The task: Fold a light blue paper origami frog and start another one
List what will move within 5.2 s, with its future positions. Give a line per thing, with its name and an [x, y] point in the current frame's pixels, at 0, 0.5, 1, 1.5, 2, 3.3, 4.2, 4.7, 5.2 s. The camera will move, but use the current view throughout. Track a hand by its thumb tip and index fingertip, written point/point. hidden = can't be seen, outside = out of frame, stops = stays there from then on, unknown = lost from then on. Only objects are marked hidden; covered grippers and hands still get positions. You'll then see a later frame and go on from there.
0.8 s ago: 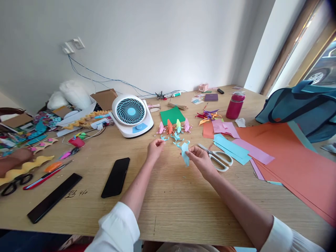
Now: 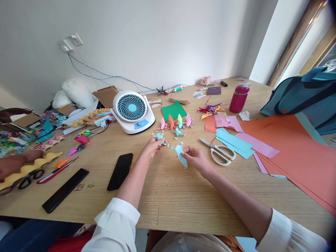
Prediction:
light blue paper frog legs: [160, 138] [165, 140] [169, 143] [169, 144] [170, 143] [170, 147] [175, 148] stops
left hand: [167, 138]/[164, 140] [171, 139]/[175, 139] [169, 136]/[175, 144] [169, 137]/[176, 144] [170, 140]/[178, 145] [172, 149]/[176, 147] [178, 149]/[181, 145] stops

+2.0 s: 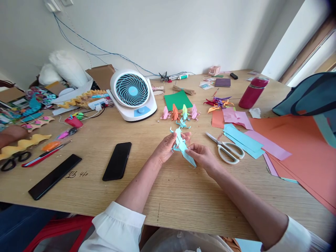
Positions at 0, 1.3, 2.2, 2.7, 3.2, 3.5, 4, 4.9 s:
light blue folded paper frog body: [185, 152] [185, 150] [189, 144] [189, 143] [187, 142] [185, 141] [185, 142] [190, 142]
light blue paper frog legs: [178, 136] [178, 140] [182, 142] stops
left hand: [178, 132]/[184, 138] [179, 142]/[182, 140] [185, 143]/[187, 139] [186, 143]/[187, 138] [184, 143]/[186, 138] [183, 143]/[185, 139] [183, 143]/[185, 139] [187, 143]/[188, 137]
right hand: [185, 150]/[188, 153] [186, 148]/[187, 152] [188, 149]/[190, 145] [189, 148]/[192, 144] [189, 147]/[192, 144] [191, 145]/[192, 145] [192, 145]/[191, 144] [190, 148]/[192, 145]

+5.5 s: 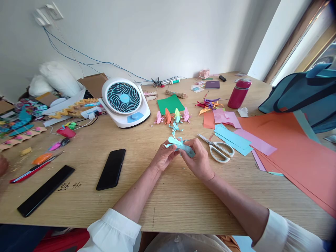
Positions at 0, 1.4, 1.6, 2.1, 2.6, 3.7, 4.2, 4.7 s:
left hand: [177, 146]/[178, 140] [175, 147]/[175, 141] [174, 146]/[175, 140] [170, 146]/[174, 141] [170, 150]/[172, 142] [174, 148]/[174, 140] stops

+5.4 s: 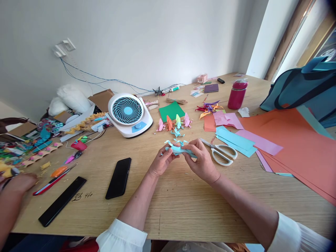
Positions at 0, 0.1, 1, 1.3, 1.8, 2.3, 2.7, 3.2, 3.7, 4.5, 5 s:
light blue paper frog legs: [174, 147] [174, 147] [175, 147] [175, 147] [175, 149] [175, 151] [176, 152] [174, 152] [173, 152] [176, 152] [176, 154]
right hand: [185, 153]/[181, 150] [186, 153]/[181, 150] [184, 154]/[182, 148] [183, 153]/[181, 150] [184, 154]/[182, 151] [184, 152]/[184, 152] [183, 152]/[183, 153] [182, 158]/[177, 149] [181, 159]/[175, 148] [184, 156]/[179, 148] [183, 157]/[178, 149]

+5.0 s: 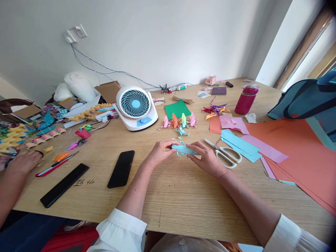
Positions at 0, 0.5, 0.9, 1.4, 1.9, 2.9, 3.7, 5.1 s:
light blue folded paper frog body: [184, 149] [185, 148] [175, 140] [179, 141] [181, 138] [172, 133] [172, 130] [169, 127]
light blue paper frog legs: [181, 151] [182, 150] [174, 143] [177, 145] [180, 141] [172, 138] [173, 136] [169, 132]
left hand: [177, 150]/[181, 145] [177, 151]/[181, 146] [170, 147]/[169, 143] [173, 146]/[172, 142] [185, 145]/[178, 138] [162, 137]/[164, 137] [179, 144]/[179, 133] [179, 148]/[181, 146]
right hand: [189, 155]/[184, 146] [189, 155]/[186, 143] [194, 147]/[195, 137] [194, 147]/[193, 141] [193, 148]/[192, 144] [195, 147]/[192, 145] [193, 149]/[190, 151] [184, 133]/[181, 130]

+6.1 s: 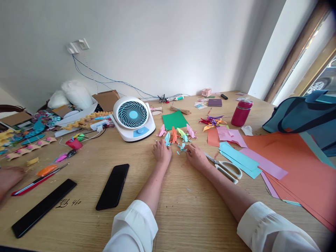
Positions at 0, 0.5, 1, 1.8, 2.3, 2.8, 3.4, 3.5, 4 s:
light blue paper frog legs: [182, 146] [179, 146] [181, 154] [181, 155] [181, 155] [181, 155] [181, 155] [180, 155] [182, 153]
orange origami frog: [174, 135] [174, 135] [174, 134] [171, 131] stops
light green origami frog: [182, 134] [183, 134] [183, 134] [179, 129] stops
left hand: [169, 147]/[166, 143] [172, 146]/[172, 143] [167, 146]/[167, 143] [164, 147]/[168, 144] [170, 142]/[169, 135] [161, 146]/[161, 140] [164, 146]/[165, 142] [164, 146]/[165, 143] [174, 151]/[176, 152]
right hand: [187, 151]/[183, 150] [184, 150]/[180, 149] [186, 160]/[182, 161] [176, 141]/[173, 138] [176, 138]/[175, 135] unknown

